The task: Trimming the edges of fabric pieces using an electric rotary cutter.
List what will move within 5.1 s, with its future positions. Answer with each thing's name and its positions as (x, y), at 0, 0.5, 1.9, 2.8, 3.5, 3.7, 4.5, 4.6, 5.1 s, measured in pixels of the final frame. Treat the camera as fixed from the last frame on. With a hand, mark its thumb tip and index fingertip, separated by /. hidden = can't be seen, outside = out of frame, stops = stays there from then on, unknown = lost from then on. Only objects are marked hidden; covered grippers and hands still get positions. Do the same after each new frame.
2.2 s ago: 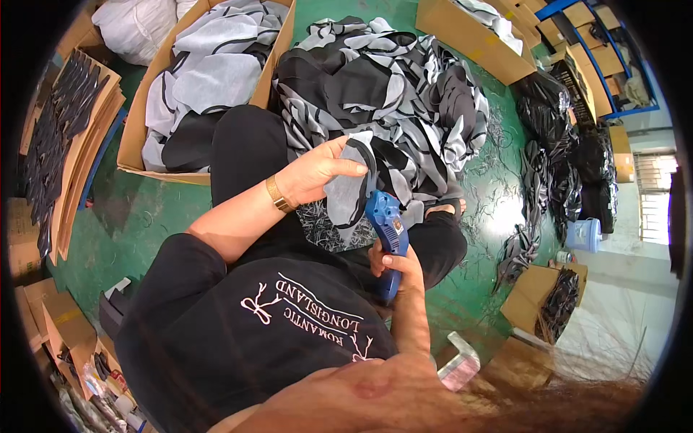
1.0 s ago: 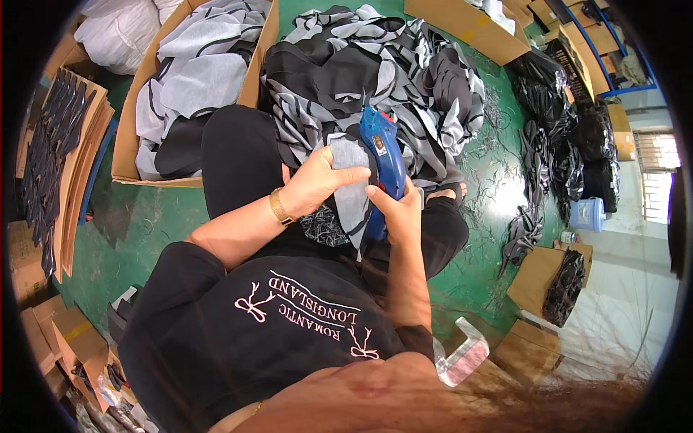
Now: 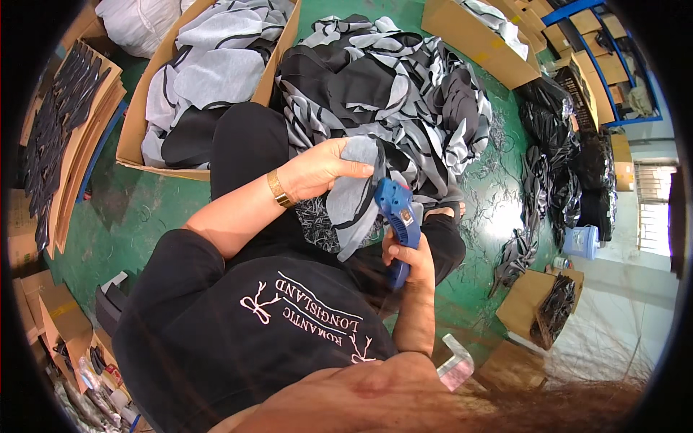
blue electric fabric cutter: (402, 221) (407, 213) (405, 221) (404, 167) (425, 199) (408, 219) (409, 219) (409, 218) (422, 179)
gray and black fabric piece: (355, 193) (356, 166) (355, 170) (368, 199) (355, 147) (350, 141) (357, 146) (355, 146) (367, 174)
left hand: (370, 166)/(380, 154) (361, 139)/(369, 138) (357, 173)/(356, 168) (369, 195)/(377, 187) (369, 147)/(374, 141) (372, 148)/(378, 139) (371, 163)/(381, 149) (368, 166)/(380, 154) (362, 193)/(379, 179)
right hand: (392, 250)/(389, 236) (395, 240)/(398, 227) (399, 251)/(401, 234) (385, 200)/(396, 188) (406, 226)/(411, 215) (396, 246)/(399, 233) (396, 249)/(396, 236) (397, 249)/(397, 236) (401, 207)/(407, 198)

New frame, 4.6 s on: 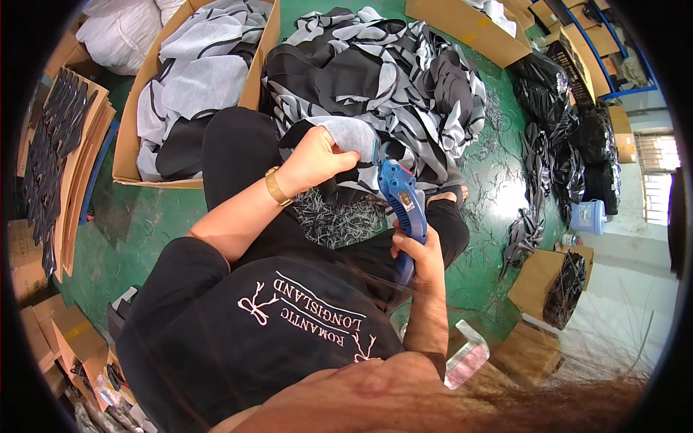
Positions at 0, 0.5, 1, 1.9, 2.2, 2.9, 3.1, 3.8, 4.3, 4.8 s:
blue electric fabric cutter: (406, 206) (415, 164) (400, 169) (400, 206) (402, 162) (390, 227) (390, 224) (399, 201) (385, 167) (396, 218)
gray and black fabric piece: (342, 137) (357, 165) (356, 167) (349, 156) (360, 173) (350, 168) (353, 171) (359, 168) (354, 196) (344, 158)
left hand: (357, 156)/(368, 143) (354, 184)/(371, 169) (362, 157)/(368, 154) (357, 163)/(363, 158) (365, 176)/(372, 170) (356, 156)/(365, 150) (358, 163)/(369, 155) (365, 179)/(375, 166) (363, 168)/(369, 174) (350, 157)/(356, 152)
right hand: (397, 239)/(396, 225) (396, 195)/(402, 185) (388, 203)/(392, 189) (392, 238)/(394, 224) (383, 194)/(393, 181) (387, 256)/(383, 246) (385, 255)/(380, 245) (398, 232)/(389, 222) (372, 201)/(383, 188) (390, 246)/(393, 233)

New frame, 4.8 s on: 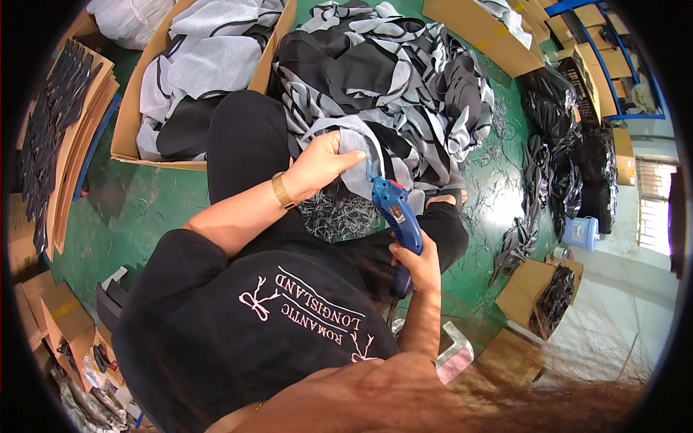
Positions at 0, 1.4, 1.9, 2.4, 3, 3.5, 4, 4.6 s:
blue electric fabric cutter: (401, 219) (397, 212) (442, 193) (459, 190) (458, 196) (455, 192) (425, 171) (397, 167)
gray and black fabric piece: (356, 154) (343, 190) (340, 122) (220, 52) hidden hidden hidden hidden
gray and black fabric piece: hidden hidden hidden (368, 165) (355, 170) (386, 158) (366, 181) (366, 144)
left hand: (363, 154)/(369, 149) (336, 186)/(342, 180) (311, 97)/(321, 82) (332, 84)/(336, 73) (335, 183)/(336, 160) (356, 146)/(365, 149) (374, 162)/(391, 169) (366, 145)/(371, 142)
right hand: (393, 247)/(396, 233) (392, 243)/(389, 228) (430, 219)/(426, 205) (446, 208)/(442, 196) (452, 213)/(443, 204) (445, 206)/(441, 197) (410, 196)/(413, 180) (384, 193)/(393, 181)

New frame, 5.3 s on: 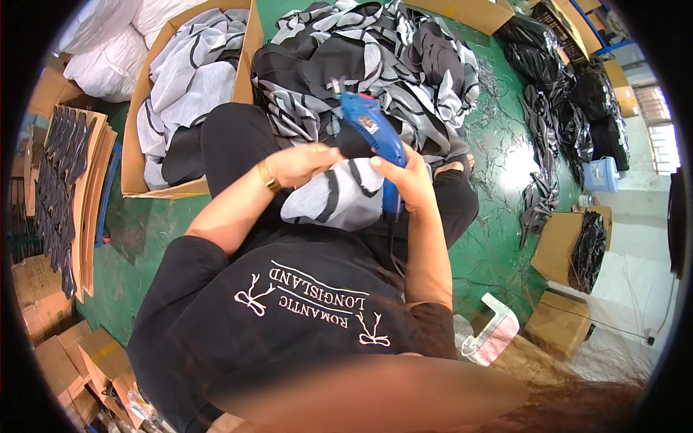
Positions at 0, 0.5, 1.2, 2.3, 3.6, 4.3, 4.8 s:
blue electric fabric cutter: (379, 135) (425, 138) (365, 137) (392, 183) (386, 139) (392, 189) (394, 185)
gray and black fabric piece: (337, 194) (342, 163) (324, 143) (313, 120) (345, 146) (322, 119) (328, 128)
left hand: (339, 158)/(351, 174) (302, 133)/(329, 134) (348, 148)/(355, 140) (338, 125)/(338, 114) (358, 165)/(364, 147) (337, 125)/(340, 112) (341, 136)/(344, 125)
right hand: (372, 161)/(377, 149) (420, 144)/(414, 143) (358, 175)/(366, 156) (387, 214)/(391, 200) (369, 172)/(383, 159) (390, 221)/(391, 206) (392, 217)/(393, 203)

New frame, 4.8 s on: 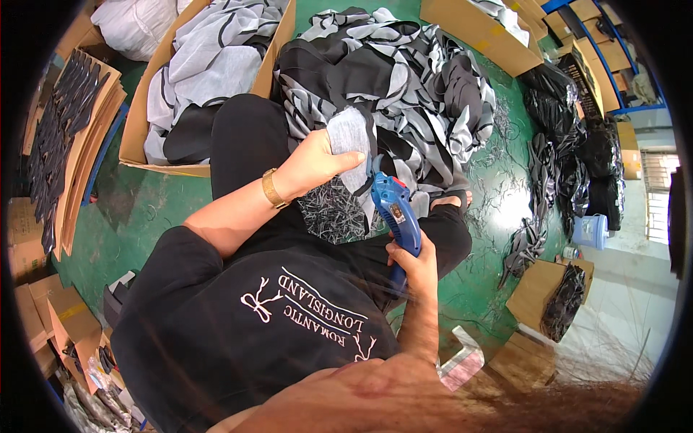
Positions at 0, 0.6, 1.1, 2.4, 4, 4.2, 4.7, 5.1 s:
blue electric fabric cutter: (398, 216) (402, 204) (402, 162) (418, 206) (408, 211) (400, 211) (402, 207) (406, 208)
gray and black fabric piece: (352, 149) (356, 174) (362, 193) (364, 180) (358, 161) (361, 156) (359, 160) (355, 154)
left hand: (361, 159)/(366, 149) (359, 182)/(368, 170) (380, 178)/(387, 165) (376, 153)/(389, 148) (366, 140)/(372, 141) (367, 144)/(372, 142) (366, 149)/(369, 141) (360, 157)/(363, 146)
right hand: (390, 247)/(394, 234) (392, 236)/(394, 221) (380, 194)/(393, 182) (407, 237)/(401, 223) (398, 240)/(402, 226) (390, 241)/(396, 226) (390, 238)/(396, 224) (397, 240)/(400, 224)

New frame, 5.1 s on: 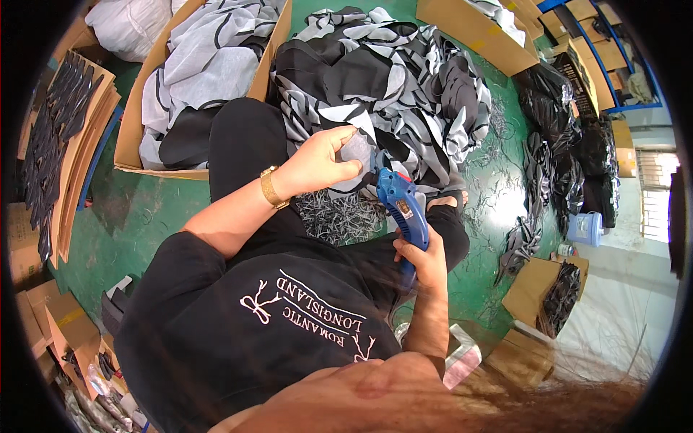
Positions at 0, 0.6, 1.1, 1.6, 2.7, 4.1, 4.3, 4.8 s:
blue electric fabric cutter: (405, 212) (399, 208) (392, 166) (426, 197) (415, 215) (408, 232) (399, 236) (400, 225)
gray and black fabric piece: (355, 160) (347, 181) (359, 200) (353, 138) (352, 146) (369, 179) (366, 176) (369, 164)
left hand: (361, 163)/(363, 152) (337, 188)/(352, 184) (359, 162)/(371, 170) (360, 131)/(370, 129) (361, 163)/(377, 156) (371, 166)/(381, 159) (372, 168)/(384, 159) (374, 178)/(387, 164)
right hand: (397, 244)/(400, 228) (393, 239)/(392, 225) (375, 204)/(387, 190) (408, 222)/(413, 211) (407, 248)/(409, 231) (403, 259)/(397, 251) (396, 265)/(389, 254) (395, 256)/(388, 243)

